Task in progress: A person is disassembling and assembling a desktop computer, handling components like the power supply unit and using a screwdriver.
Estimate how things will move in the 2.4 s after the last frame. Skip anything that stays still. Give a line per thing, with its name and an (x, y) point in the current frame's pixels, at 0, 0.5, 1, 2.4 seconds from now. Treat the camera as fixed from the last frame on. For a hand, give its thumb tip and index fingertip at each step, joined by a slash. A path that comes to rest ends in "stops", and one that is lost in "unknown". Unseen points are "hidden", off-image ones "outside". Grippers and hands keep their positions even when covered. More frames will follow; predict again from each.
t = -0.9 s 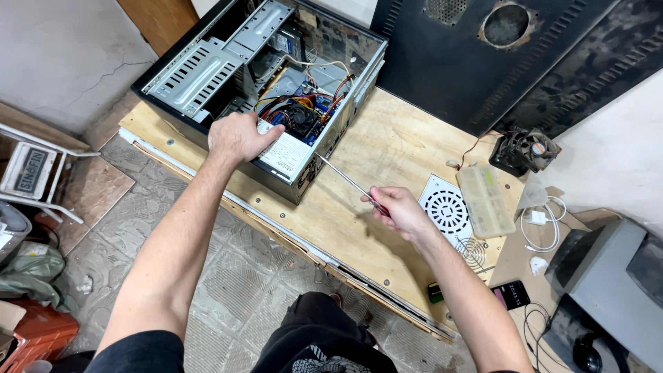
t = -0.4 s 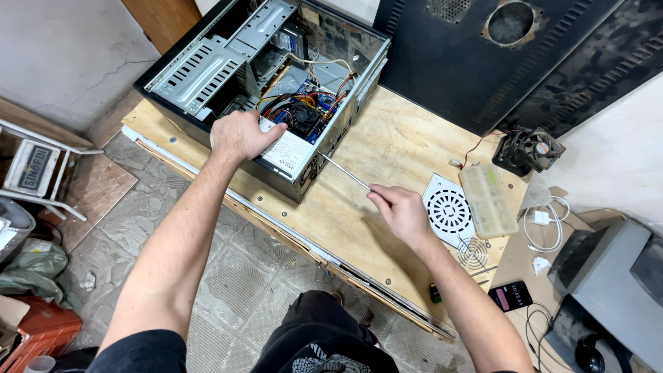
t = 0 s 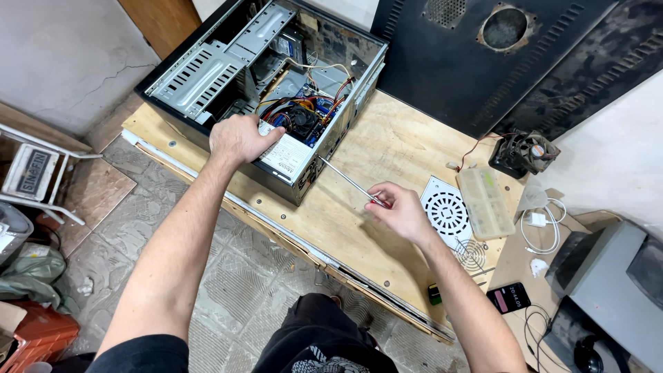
right hand: (369, 209)/(368, 194) (362, 207)/(364, 196) (374, 189)/(369, 189) (371, 198)/(369, 192)

